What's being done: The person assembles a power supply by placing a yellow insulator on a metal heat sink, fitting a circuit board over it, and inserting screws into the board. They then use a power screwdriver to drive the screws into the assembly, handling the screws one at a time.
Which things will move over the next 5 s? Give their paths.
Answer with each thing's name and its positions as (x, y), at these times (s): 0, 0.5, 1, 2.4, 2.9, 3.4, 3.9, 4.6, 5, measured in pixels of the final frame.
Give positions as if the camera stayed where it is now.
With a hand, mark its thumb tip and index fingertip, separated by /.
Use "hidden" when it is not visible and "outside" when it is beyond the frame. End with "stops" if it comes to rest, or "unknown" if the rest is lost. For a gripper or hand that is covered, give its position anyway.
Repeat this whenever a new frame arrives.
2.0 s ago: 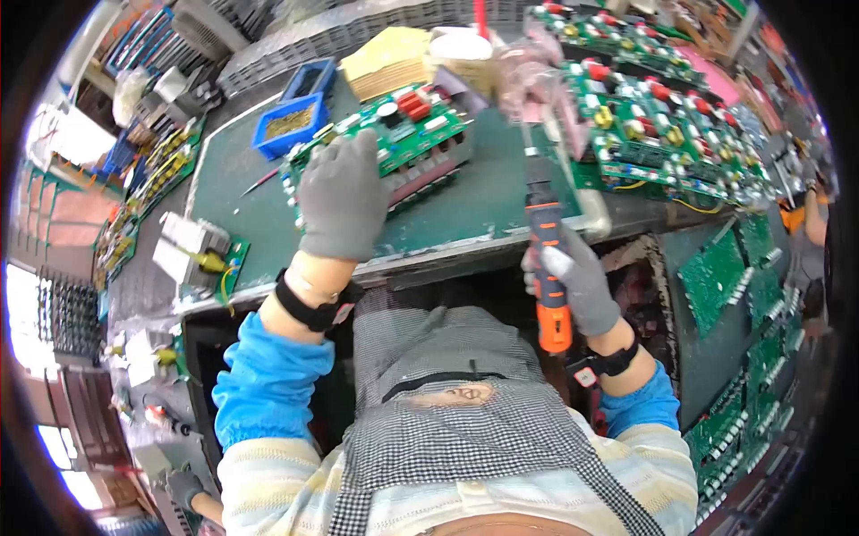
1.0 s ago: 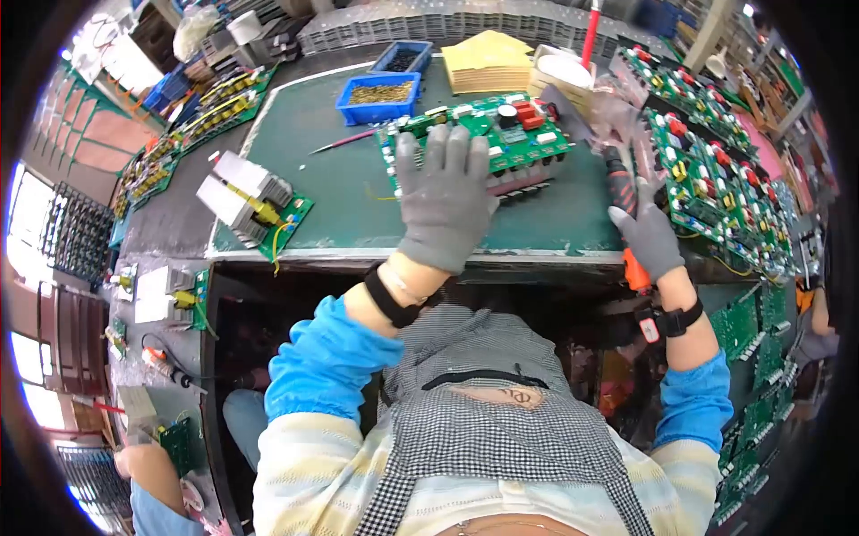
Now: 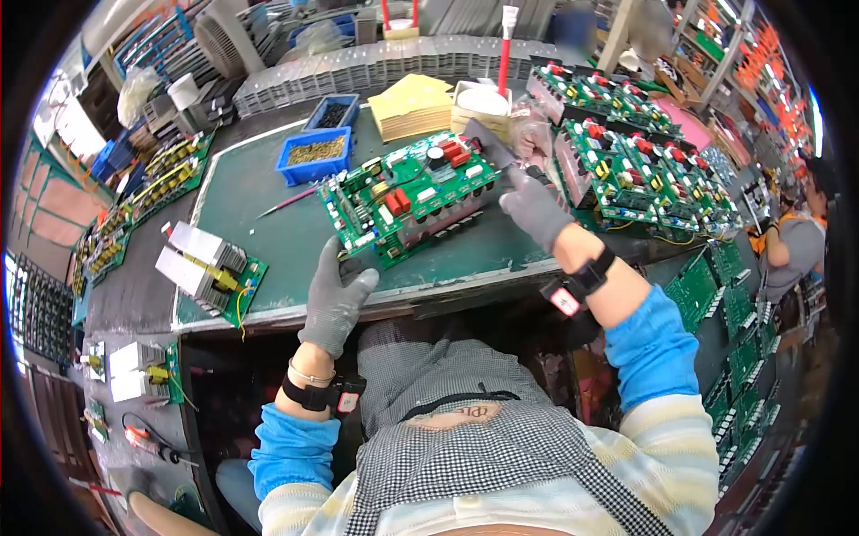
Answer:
orange and black power screwdriver: (548, 190) (548, 190) (548, 190) (548, 190) (548, 190) (549, 220) (550, 238) (677, 200) (657, 110)
green circuit board assembly with heat sink: (415, 197) (411, 195) (435, 207) (431, 197) stops
small screw with metal clip: hidden hidden hidden hidden hidden (305, 212) (267, 181) (357, 208) (411, 241)
left hand: (373, 274)/(343, 242) (404, 256)/(395, 233) (376, 221)/(394, 219) (343, 176)/(332, 158) (323, 196)/(316, 194) (305, 205)/(298, 203) (262, 186)/(272, 171) (350, 212)/(363, 192) (402, 240)/(420, 222)
right hand: (505, 200)/(502, 174) (497, 200)/(489, 194) (521, 195)/(506, 198) (520, 195)/(511, 142) (548, 229)/(553, 193) (545, 234)/(546, 206) (560, 260)/(543, 245) (666, 211)/(689, 165) (728, 104)/(691, 50)

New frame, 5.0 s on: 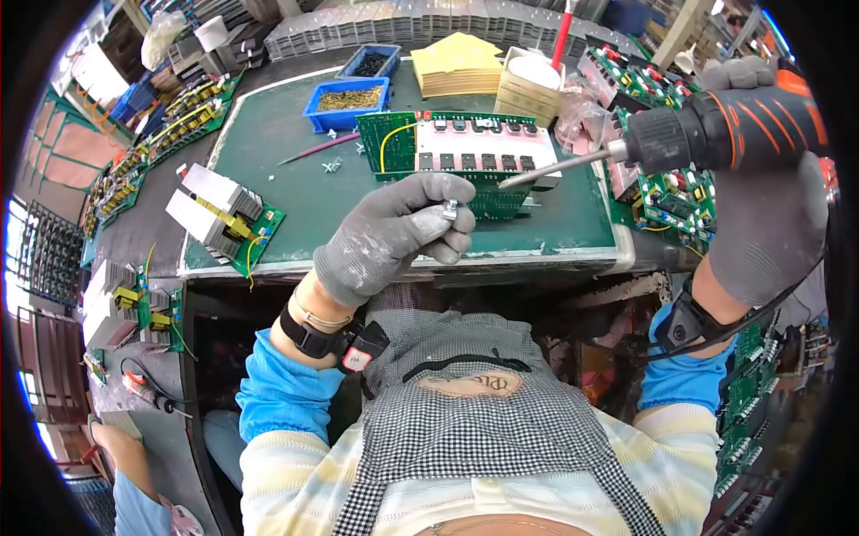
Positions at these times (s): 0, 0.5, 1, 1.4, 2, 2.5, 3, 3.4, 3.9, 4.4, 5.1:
orange and black power screwdriver: (738, 130) (695, 160) (690, 126) (682, 108) (650, 57) (647, 67) (679, 75) (673, 71) (646, 60) (621, 55) (569, 36)
small screw with metal clip: (450, 210) (469, 216) (500, 198) (511, 186) (541, 115) (563, 102) (580, 101) (574, 96) (563, 105) (557, 108) (539, 121)
left hand: (441, 208)/(462, 190) (464, 212)/(478, 197) (481, 199)/(485, 169) (504, 184)/(512, 159) (534, 138)/(537, 104) (514, 185)/(515, 101) (510, 186)/(526, 130) (512, 187)/(528, 131) (516, 183)/(508, 92) (523, 186)/(515, 105) (521, 174)/(519, 112)
right hand: (812, 156)/(779, 83) (755, 188)/(738, 50) (745, 99)/(697, 59) (729, 83)/(697, 47) (681, 20)/(672, 23) (676, 31)/(666, 35) (714, 45)/(700, 47) (708, 37)/(700, 37) (670, 19)/(667, 21) (635, 11)/(641, 11) (569, 28)/(565, 17)

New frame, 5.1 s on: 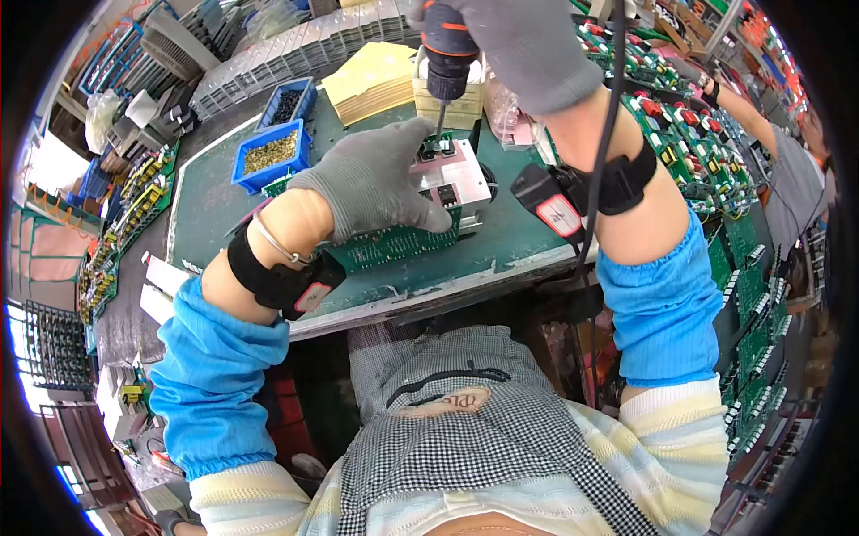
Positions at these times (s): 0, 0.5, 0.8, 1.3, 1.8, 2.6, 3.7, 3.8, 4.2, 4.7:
orange and black power screwdriver: (451, 27) (440, 19) (428, 20) (421, 25) outside outside outside (383, 6) (372, 34) (285, 68)
small screw with metal clip: hidden hidden hidden hidden hidden (251, 189) (334, 154) (348, 159) (334, 173) (354, 170)
left hand: (437, 208)/(425, 131) (430, 151)/(421, 146) (427, 153)/(423, 145) (424, 152)/(420, 144) (231, 197)/(239, 179) (229, 212)/(236, 183) (324, 168)/(330, 138) (338, 169)/(345, 140) (355, 240)/(333, 135) (344, 174)/(341, 173)
right hand: (441, 19)/(434, 7) outside outside outside outside unknown

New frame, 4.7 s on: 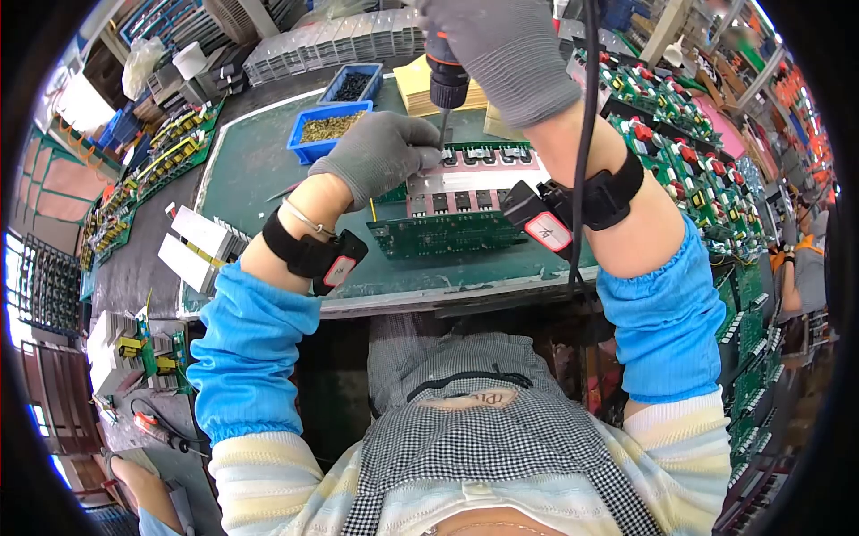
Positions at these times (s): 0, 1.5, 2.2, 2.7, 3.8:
orange and black power screwdriver: (448, 40) (436, 37) (641, 102) (686, 131) (749, 186)
left hand: (432, 158)/(424, 158) (323, 206)/(323, 200) (320, 207)/(321, 193) (356, 196)/(361, 182) (492, 173)/(484, 219)
right hand: outside outside (662, 71)/(634, 59) (733, 110)/(688, 78) (827, 221)/(801, 128)

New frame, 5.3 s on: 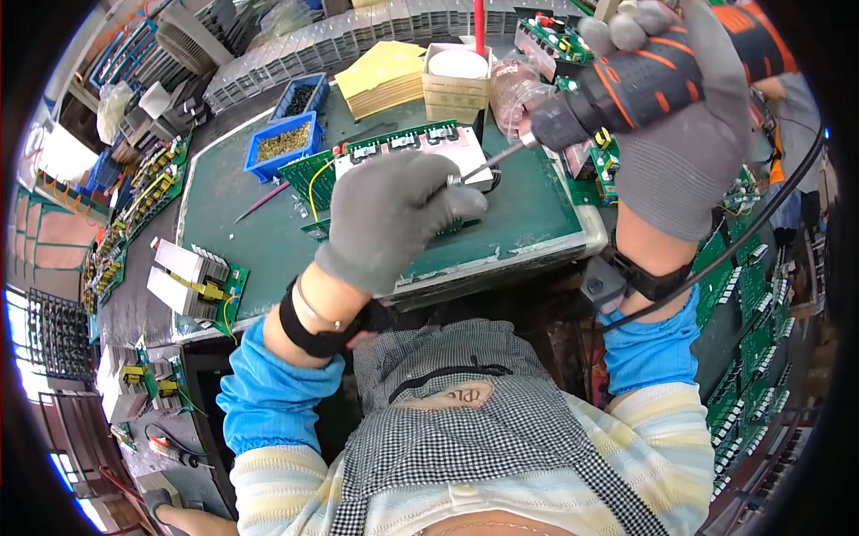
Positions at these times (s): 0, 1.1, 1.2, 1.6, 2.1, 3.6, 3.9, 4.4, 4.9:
orange and black power screwdriver: (647, 83) (437, 65) (443, 67) (444, 67) (423, 68) (512, 38) (510, 43) (486, 39) (423, 62)
small screw with metal clip: hidden hidden hidden hidden hidden (333, 208) (345, 211) (371, 191) (375, 192)
left hand: (470, 207)/(451, 182) (431, 187)/(431, 172) (432, 188)/(432, 175) (433, 185)/(424, 182) (430, 188)/(427, 181) (319, 215)/(321, 168) (338, 220)/(331, 169) (398, 190)/(395, 132) (375, 192)/(377, 173)
right hand: (733, 8)/outside outside outside (401, 0)/outside outside outside outside outside outside

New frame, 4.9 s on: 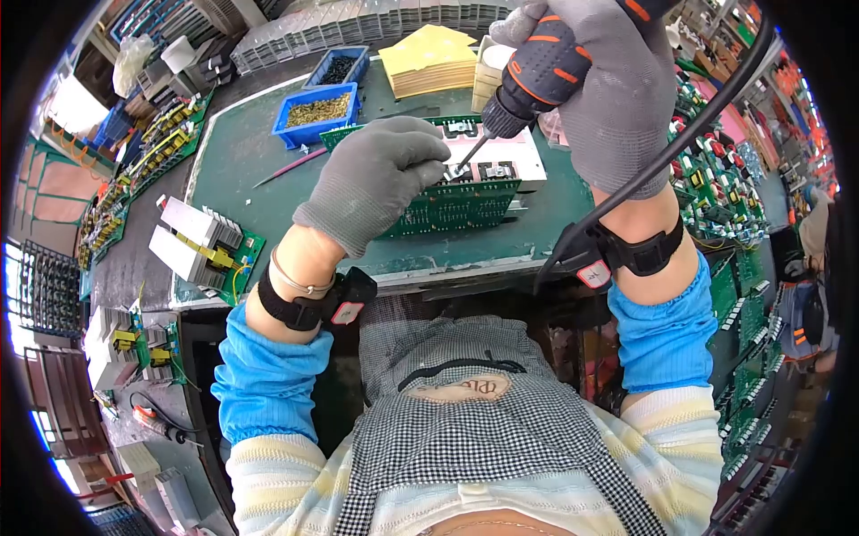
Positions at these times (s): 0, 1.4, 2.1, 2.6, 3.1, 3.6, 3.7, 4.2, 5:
orange and black power screwdriver: (557, 56) (487, 59) (478, 57) (477, 60) (475, 62) (503, 30) (491, 23) (452, 31) (449, 31)
left hand: (434, 173)/(438, 154) (439, 180)/(438, 169) (437, 182)/(436, 172) (438, 184)/(437, 174) (433, 180)/(440, 162) (444, 177)/(439, 177) stops

